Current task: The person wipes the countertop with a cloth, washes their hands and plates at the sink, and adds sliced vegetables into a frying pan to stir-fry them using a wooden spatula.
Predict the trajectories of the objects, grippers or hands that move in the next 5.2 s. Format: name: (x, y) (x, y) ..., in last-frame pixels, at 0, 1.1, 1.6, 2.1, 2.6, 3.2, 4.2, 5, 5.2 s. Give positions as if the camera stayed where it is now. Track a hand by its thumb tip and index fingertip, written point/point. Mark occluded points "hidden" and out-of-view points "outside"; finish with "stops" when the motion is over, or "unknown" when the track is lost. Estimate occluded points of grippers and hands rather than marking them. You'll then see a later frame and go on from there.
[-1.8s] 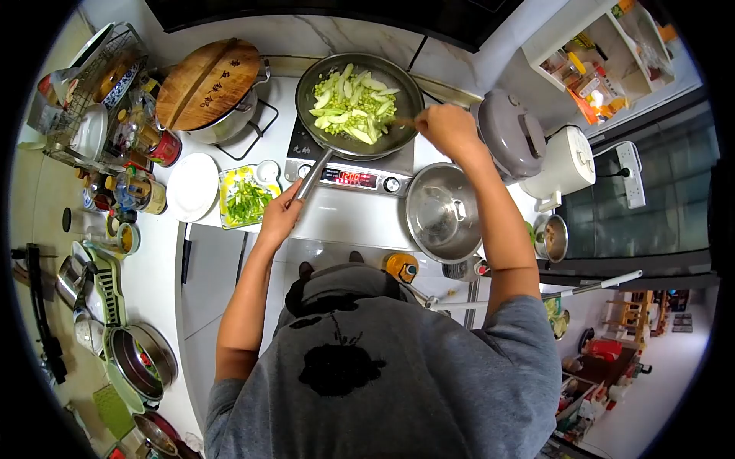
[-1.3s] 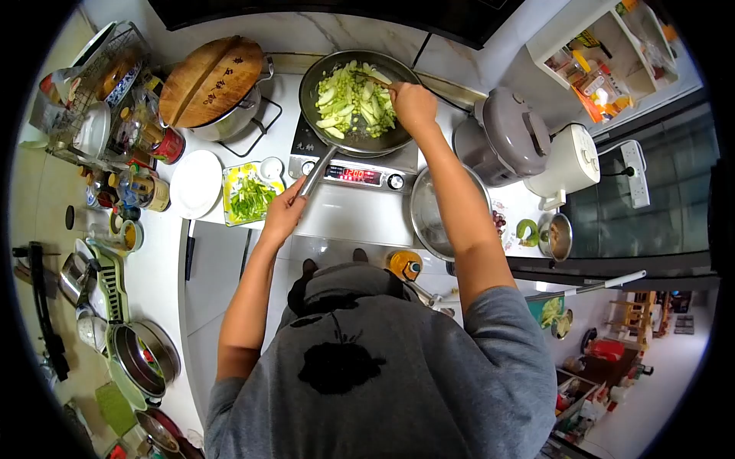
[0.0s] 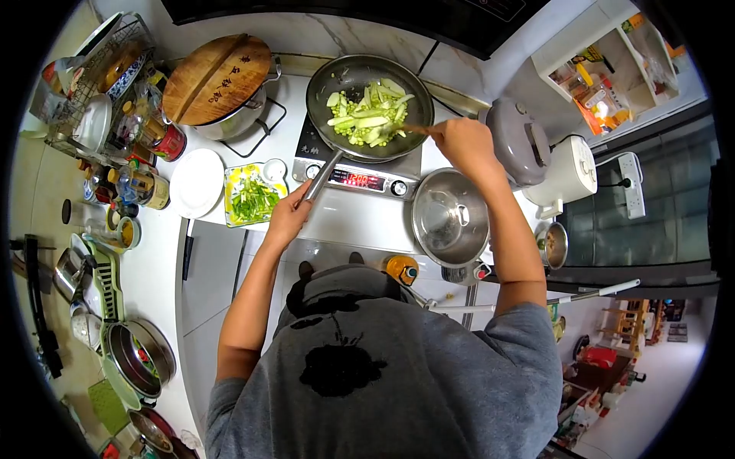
wooden spatula: (418, 130) (409, 99) (385, 126) (381, 105) (399, 110) (405, 125) (411, 144) (441, 116) (429, 109)
right hand: (441, 136)/(443, 140) (426, 112)/(417, 102) (400, 132)/(398, 131) (393, 117)/(392, 112) (415, 117)/(415, 117) (424, 135)/(423, 134) (424, 147)/(430, 148) (465, 126)/(461, 118) (449, 121)/(448, 109)

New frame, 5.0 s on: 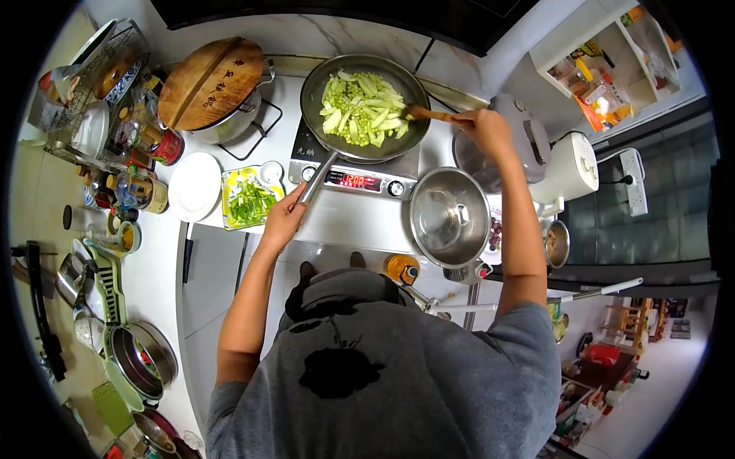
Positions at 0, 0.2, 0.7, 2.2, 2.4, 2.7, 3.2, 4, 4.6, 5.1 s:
wooden spatula: (436, 115) (425, 108) (419, 119) (386, 129) (368, 129) (402, 103) (407, 138) (386, 110) (395, 102) (390, 103)
left hand: (306, 205)/(306, 185) (306, 205)/(306, 185) (290, 203)/(292, 171) (311, 196)/(299, 177) (310, 197)/(299, 177) (304, 195)/(295, 173) stops
right hand: (461, 125)/(457, 117) (445, 120)/(444, 108) (440, 133)/(433, 122) (414, 144)/(405, 136) (396, 148)/(383, 133) (412, 105)/(408, 104) (437, 151)/(434, 147) (411, 127)/(413, 130) (421, 116)/(421, 114) (414, 114)/(403, 103)

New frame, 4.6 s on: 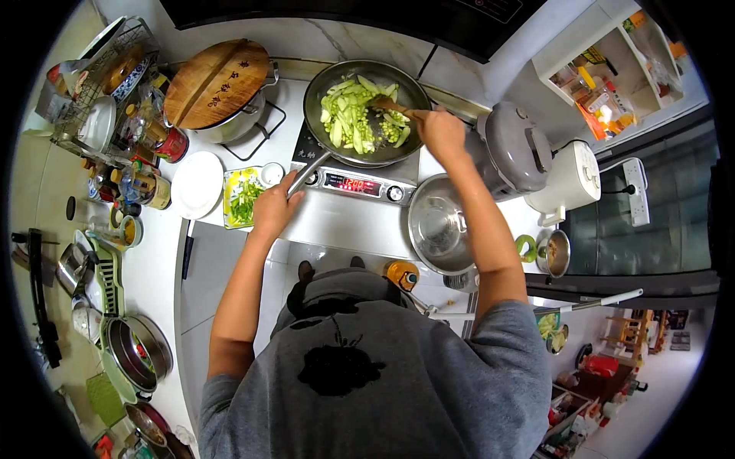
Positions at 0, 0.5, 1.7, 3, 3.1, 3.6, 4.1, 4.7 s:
wooden spatula: (395, 107) (390, 108) (385, 123) (417, 128) (419, 134) (403, 129) (379, 105) (430, 144)
right hand: (421, 121)/(421, 119) (414, 120)/(403, 109) (409, 143)/(404, 135) (439, 152)/(429, 134) (441, 158)/(433, 139) (424, 148)/(416, 134) (402, 126)/(391, 111) (458, 158)/(456, 150)

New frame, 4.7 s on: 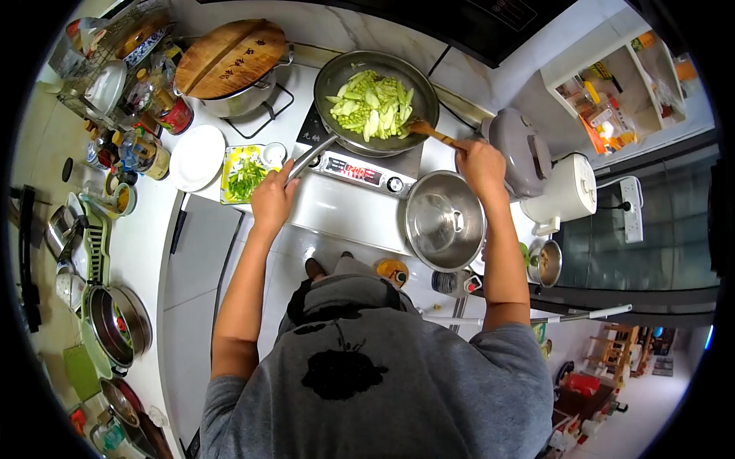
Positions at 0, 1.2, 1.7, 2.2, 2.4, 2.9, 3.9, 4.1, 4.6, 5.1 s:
wooden spatula: (436, 135) (421, 103) (397, 101) (408, 99) (397, 96) (381, 110) (403, 119) (404, 121) (403, 124) (382, 91)
right hand: (462, 152)/(461, 144) (439, 112)/(437, 111) (410, 111)/(411, 108) (431, 111)/(428, 106) (419, 112)/(412, 102) (397, 121)/(397, 120) (426, 142)/(421, 130) (427, 141)/(421, 128) (427, 146)/(424, 137) (404, 115)/(403, 106)

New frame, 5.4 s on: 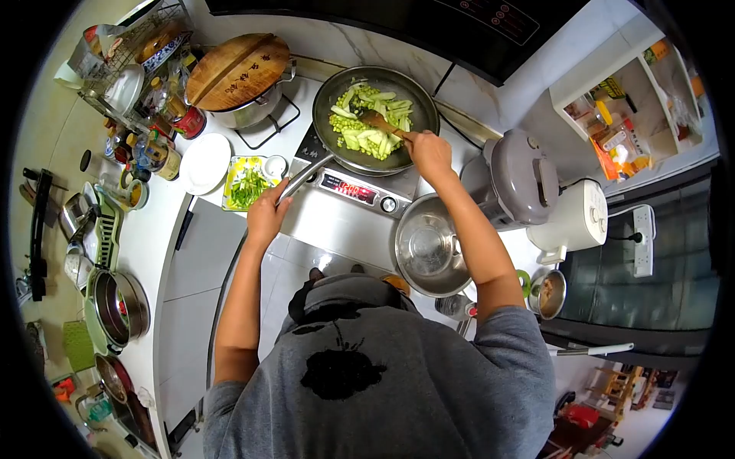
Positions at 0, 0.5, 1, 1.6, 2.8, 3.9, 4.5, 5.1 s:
wooden spatula: (386, 126) (376, 122) (401, 126) (373, 131) (393, 127) (382, 150) (406, 121) (389, 125)
right hand: (407, 143)/(405, 134) (398, 144)/(395, 137) (423, 137)/(426, 140) (390, 141)/(394, 143) (407, 147)/(404, 133) (404, 177)/(399, 162) (420, 135)/(422, 138) (402, 137)/(403, 140)

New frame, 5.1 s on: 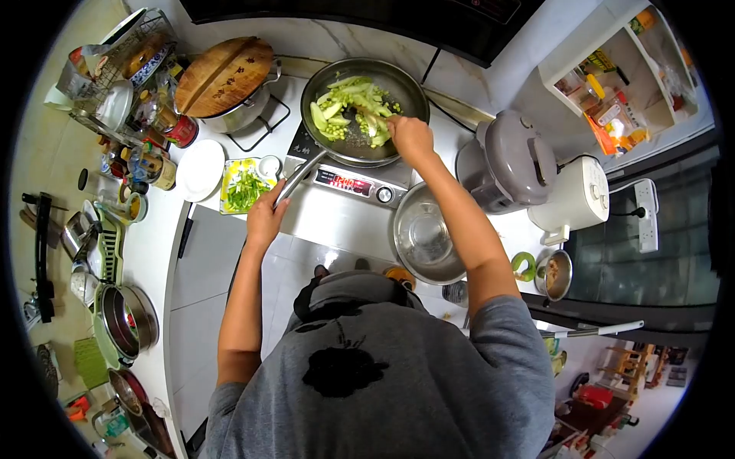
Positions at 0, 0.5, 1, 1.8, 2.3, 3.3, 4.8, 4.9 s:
wooden spatula: (377, 115) (385, 124) (364, 108) (385, 122) (392, 119) (386, 121) (377, 133) (382, 135)
right hand: (391, 126)/(392, 128) (402, 136)/(407, 137) (383, 118)/(384, 123) (406, 130)/(408, 134) (424, 129)/(425, 132) (404, 132)/(405, 128) (396, 152)/(390, 139) (402, 156)/(396, 143)

